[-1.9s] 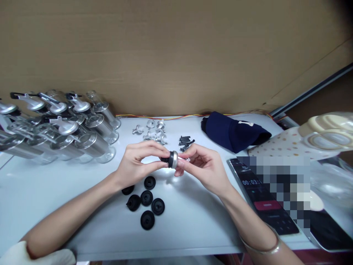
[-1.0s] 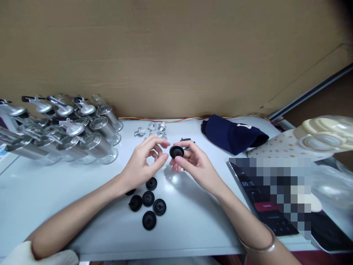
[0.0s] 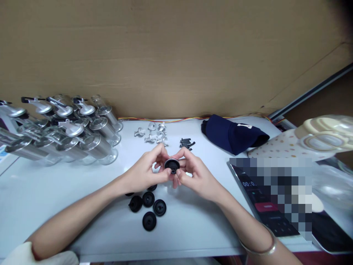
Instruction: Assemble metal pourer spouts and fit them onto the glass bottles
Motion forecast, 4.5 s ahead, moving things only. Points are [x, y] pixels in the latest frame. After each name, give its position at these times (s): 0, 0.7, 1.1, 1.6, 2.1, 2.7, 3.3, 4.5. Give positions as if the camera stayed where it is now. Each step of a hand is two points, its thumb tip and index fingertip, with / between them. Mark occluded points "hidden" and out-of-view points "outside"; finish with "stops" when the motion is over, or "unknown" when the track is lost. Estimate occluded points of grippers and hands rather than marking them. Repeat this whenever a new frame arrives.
silver metal pourer spout: [173, 160] [173, 154] [171, 159] [169, 162] [169, 161] [174, 169] [169, 161] [170, 162]
black round stopper base: [172, 166] [173, 159] [171, 164] [169, 169] [168, 169] [172, 177] [168, 169] hidden
small black flip lever: hidden hidden hidden hidden [191, 144] [194, 140] [176, 157] [174, 160]
left hand: [170, 170]/[165, 164] [171, 161]/[170, 154] [172, 165]/[173, 159] [167, 170]/[172, 164] [168, 170]/[173, 166] [173, 176]/[174, 172] [171, 163]/[166, 153] [172, 173]/[169, 155]
right hand: [169, 174]/[174, 166] [176, 164]/[179, 157] [171, 170]/[177, 166] [176, 166]/[175, 167] [201, 144]/[196, 138] [197, 142]/[196, 143] [181, 154]/[184, 160] [177, 156]/[172, 157]

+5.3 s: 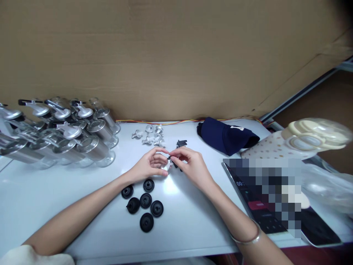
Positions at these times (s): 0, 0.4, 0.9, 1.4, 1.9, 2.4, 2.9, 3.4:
small black flip lever: [170, 158] [170, 159] [170, 157] [169, 157] [169, 156] [169, 156] [166, 154] [164, 153]
left hand: [168, 176]/[167, 155] [168, 176]/[167, 155] [168, 174]/[167, 155] [168, 175]/[168, 158] [167, 170]/[164, 156] [168, 171]/[165, 155] [166, 165]/[162, 153] [166, 165]/[160, 155]
right hand: [172, 157]/[167, 157] [172, 158]/[167, 160] [172, 157]/[167, 156] [171, 160]/[167, 158] [167, 165]/[164, 153] [167, 164]/[165, 155] [163, 169]/[164, 158] [164, 167]/[165, 164]

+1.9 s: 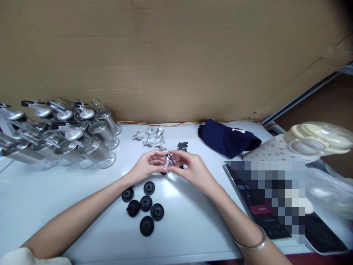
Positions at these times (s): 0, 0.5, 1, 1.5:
right hand: [168, 167]/[165, 155] [168, 166]/[166, 157] [164, 171]/[165, 160] [165, 169]/[166, 166]

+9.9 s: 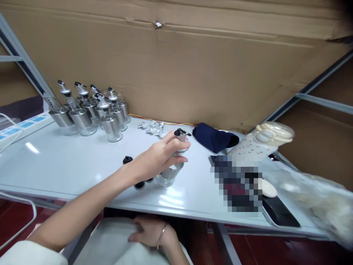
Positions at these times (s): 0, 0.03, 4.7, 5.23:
right hand: [127, 240]/[130, 224] [127, 249]/[128, 233] unknown

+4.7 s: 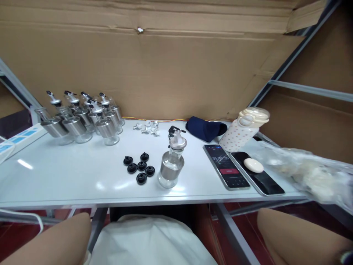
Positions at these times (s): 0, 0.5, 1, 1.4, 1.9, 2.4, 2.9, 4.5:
small black flip lever: [174, 130] [174, 130] [174, 130] [174, 130] [188, 133] [188, 133] [188, 128] [183, 136]
glass bottle with steel sleeve: [171, 169] [171, 169] [171, 169] [171, 169] [174, 161] stops

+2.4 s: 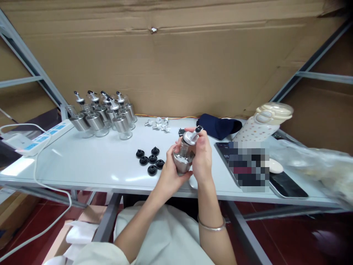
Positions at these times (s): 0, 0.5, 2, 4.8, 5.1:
silver metal pourer spout: [191, 137] [190, 135] [190, 140] [101, 108] [99, 108]
small black flip lever: [199, 130] [199, 124] [193, 132] [98, 101] [96, 101]
glass bottle with steel sleeve: [183, 159] [183, 160] [183, 159] [107, 125] [106, 127]
left hand: [192, 172]/[176, 145] [192, 173]/[177, 148] [192, 174]/[182, 148] [114, 128]/[101, 121] [111, 122]/[100, 112]
right hand: [199, 135]/[186, 133] [190, 135]/[183, 133] [179, 145]/[186, 134] [172, 164]/[169, 166] [169, 166]/[165, 166]

